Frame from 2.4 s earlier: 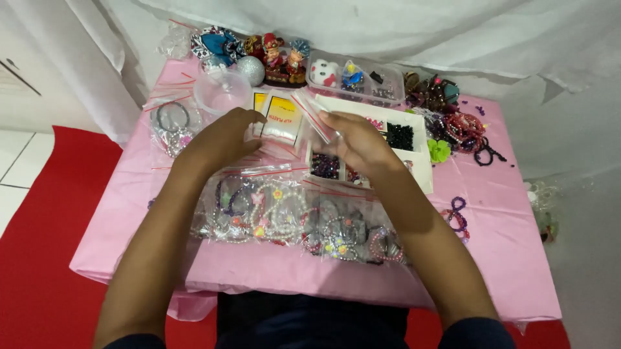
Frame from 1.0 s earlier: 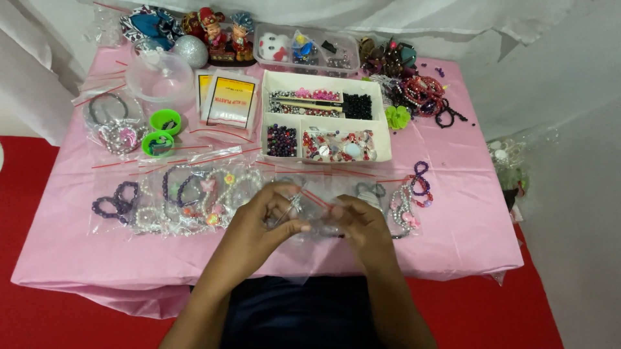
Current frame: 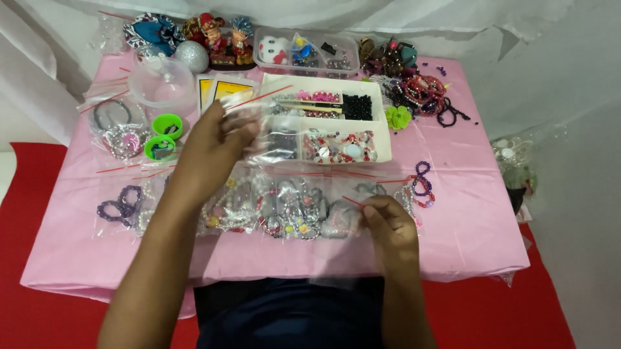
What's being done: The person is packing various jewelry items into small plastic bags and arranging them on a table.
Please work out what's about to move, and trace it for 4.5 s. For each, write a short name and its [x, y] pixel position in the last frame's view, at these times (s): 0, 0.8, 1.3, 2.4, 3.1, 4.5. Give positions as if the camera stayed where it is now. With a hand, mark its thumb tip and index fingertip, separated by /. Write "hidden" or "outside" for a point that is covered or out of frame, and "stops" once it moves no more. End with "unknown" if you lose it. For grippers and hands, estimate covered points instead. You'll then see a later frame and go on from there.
small clear zip bag: [345, 233] [350, 239] [350, 230] [332, 251] [333, 247] [300, 227]
small clear zip bag: [260, 126] [293, 177] [303, 182] stops
left hand: [256, 126]/[246, 118] [293, 161]/[296, 149] [321, 189]/[326, 163] [346, 285]/[333, 281] [323, 271]/[317, 281] [304, 260]/[298, 272]
right hand: [368, 209]/[364, 204] [371, 209]/[368, 203] [370, 199]/[361, 198] [341, 269]/[340, 274] [331, 264]/[346, 280] [320, 246]/[311, 229]

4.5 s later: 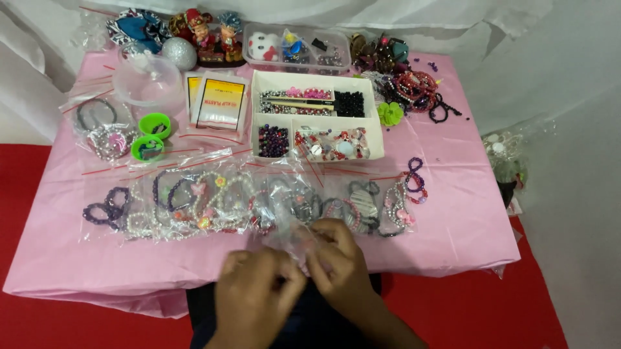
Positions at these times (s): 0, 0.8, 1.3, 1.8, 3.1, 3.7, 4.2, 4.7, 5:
small clear zip bag: [289, 228] [307, 266] [303, 248] [323, 250] [330, 222] [324, 219] [326, 222] [336, 204] [336, 211]
purple bead bracelet: [414, 174] [414, 174] [414, 174] [431, 170] [348, 209] [340, 213] [336, 228] [351, 214] [343, 223]
left hand: [294, 262]/[287, 274] [330, 295]/[326, 224] [321, 278]/[307, 217] [341, 278]/[332, 220] [359, 242]/[315, 174] [357, 230]/[316, 182] [334, 235]/[281, 172] [319, 241]/[309, 225] [338, 261]/[331, 218]
right hand: [310, 247]/[301, 229] [318, 265]/[309, 254] [445, 177]/[438, 166] [441, 171]/[438, 171] [363, 200]/[362, 190] [348, 230]/[340, 207] [359, 207]/[346, 203] [378, 186]/[370, 187] [365, 200]/[363, 205]

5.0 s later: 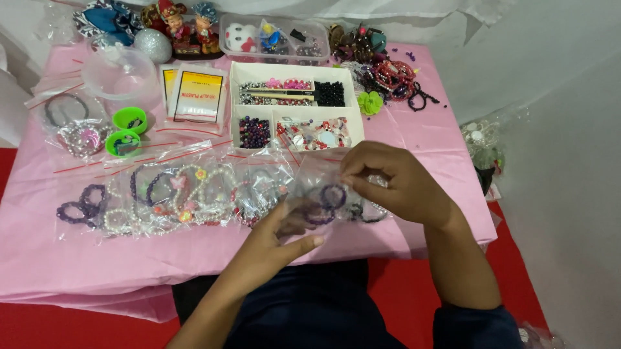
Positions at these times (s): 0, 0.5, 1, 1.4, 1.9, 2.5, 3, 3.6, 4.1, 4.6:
small clear zip bag: [318, 194] [316, 216] [317, 223] [319, 222] [322, 236] [309, 220] [305, 225] [298, 236] [294, 246] [281, 241]
purple bead bracelet: [325, 205] [326, 219] [322, 236] [322, 231] [325, 216] [307, 213] [298, 219] [297, 241] [292, 253] [282, 245]
left hand: [321, 242]/[315, 202] [316, 226]/[319, 217] [310, 228]/[315, 226] [311, 226]/[317, 218] [318, 234]/[323, 209] [301, 209]/[313, 195] [299, 208]/[308, 192] [285, 209]/[284, 206] [284, 232]/[283, 229] [281, 227]/[277, 227]
right hand: [344, 180]/[343, 185] [357, 189]/[332, 199] [344, 221]/[342, 224] [341, 221]/[332, 217] [336, 190]/[326, 191] [323, 188]/[316, 187] [312, 207]/[307, 201] [311, 222]/[313, 224] [307, 236]/[309, 239] [284, 231]/[279, 216]

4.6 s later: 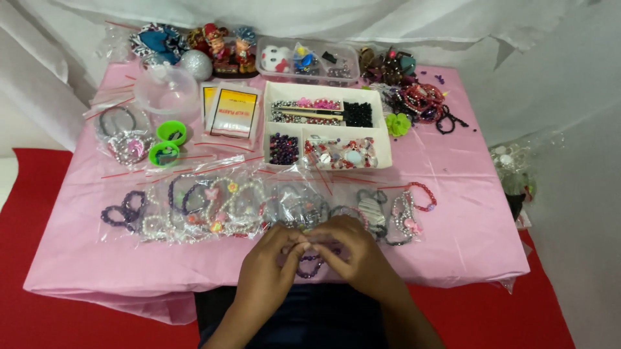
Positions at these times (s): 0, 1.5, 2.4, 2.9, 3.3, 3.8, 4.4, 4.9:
small clear zip bag: [308, 260] [312, 244] [393, 200] [339, 203] [319, 209] stops
small clear zip bag: [296, 189] [296, 189] [303, 187] [227, 179] [257, 203] [312, 261] [302, 258] [334, 229]
purple bead bracelet: [309, 264] [312, 252] [389, 206] [338, 202] [319, 209] stops
left hand: [307, 246]/[303, 245] [286, 214]/[290, 211] [293, 187]/[293, 164] [204, 184]/[201, 179] [243, 211]/[221, 190] [294, 255]/[318, 240] [308, 257]/[301, 232] [322, 262]/[310, 256]
right hand: [311, 250]/[307, 235] [324, 246]/[322, 235] [406, 202]/[405, 195] [352, 195]/[357, 188] [337, 196]/[349, 188] [341, 238]/[334, 236] [328, 267]/[334, 268] [320, 259]/[332, 266]

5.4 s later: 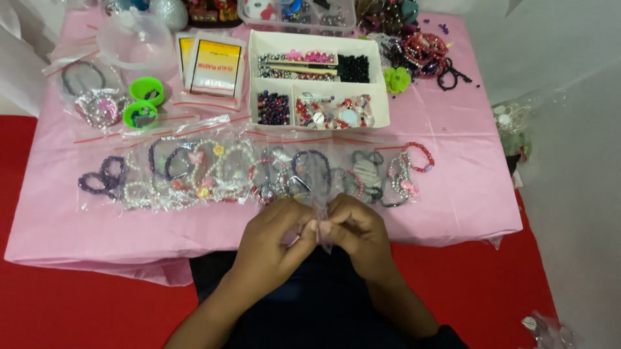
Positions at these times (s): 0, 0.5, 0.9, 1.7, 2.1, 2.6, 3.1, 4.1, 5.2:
small clear zip bag: [320, 206] [311, 206] [313, 213] [332, 225] [320, 228] [314, 220] [315, 232] [349, 221] [331, 215]
red bead bracelet: [418, 157] [418, 157] [418, 157] [418, 157] [418, 157] [418, 157] [418, 157] [463, 145] [351, 203]
left hand: [315, 224]/[311, 229] [296, 220]/[293, 224] [330, 243]/[326, 246] [293, 215]/[285, 224] [298, 221]/[290, 228] [322, 258]/[302, 197] [334, 255]/[324, 211] [363, 251]/[346, 184] [362, 238]/[314, 174]
right hand: [323, 225]/[333, 234] [325, 215]/[311, 223] [307, 227]/[311, 208] [343, 233]/[336, 222] [337, 238]/[334, 208] [325, 240]/[329, 197] [323, 239]/[317, 226] [476, 138]/[475, 133] [365, 209]/[364, 182]

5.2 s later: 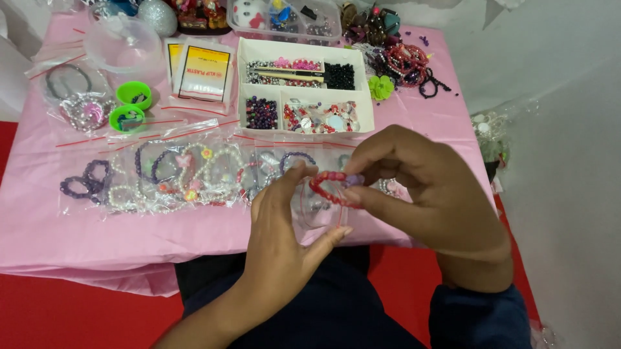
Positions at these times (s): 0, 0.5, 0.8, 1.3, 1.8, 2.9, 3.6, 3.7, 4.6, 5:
small clear zip bag: [318, 206] [314, 203] [307, 200] [305, 209] [303, 209] [300, 240] [302, 230] [301, 229] [300, 229] [300, 235]
red bead bracelet: [336, 188] [318, 199] [300, 200] [297, 217] [293, 210] hidden hidden hidden hidden hidden
left hand: [348, 229]/[302, 167] [345, 225]/[304, 174] [334, 217]/[287, 162] [309, 216]/[282, 155] [285, 212]/[271, 171] [301, 240]/[297, 237] [293, 240]/[299, 241] [294, 242]/[295, 242] [297, 244]/[296, 243] [301, 259]/[291, 262]
right hand: [348, 194]/[348, 170] [319, 194]/[331, 186] [329, 182]/[319, 173] [343, 192]/[331, 185] [348, 205]/[346, 196] [311, 248]/[305, 225] [302, 245]/[307, 246] [300, 250]/[304, 244] [301, 247]/[304, 241] [299, 254]/[305, 258]

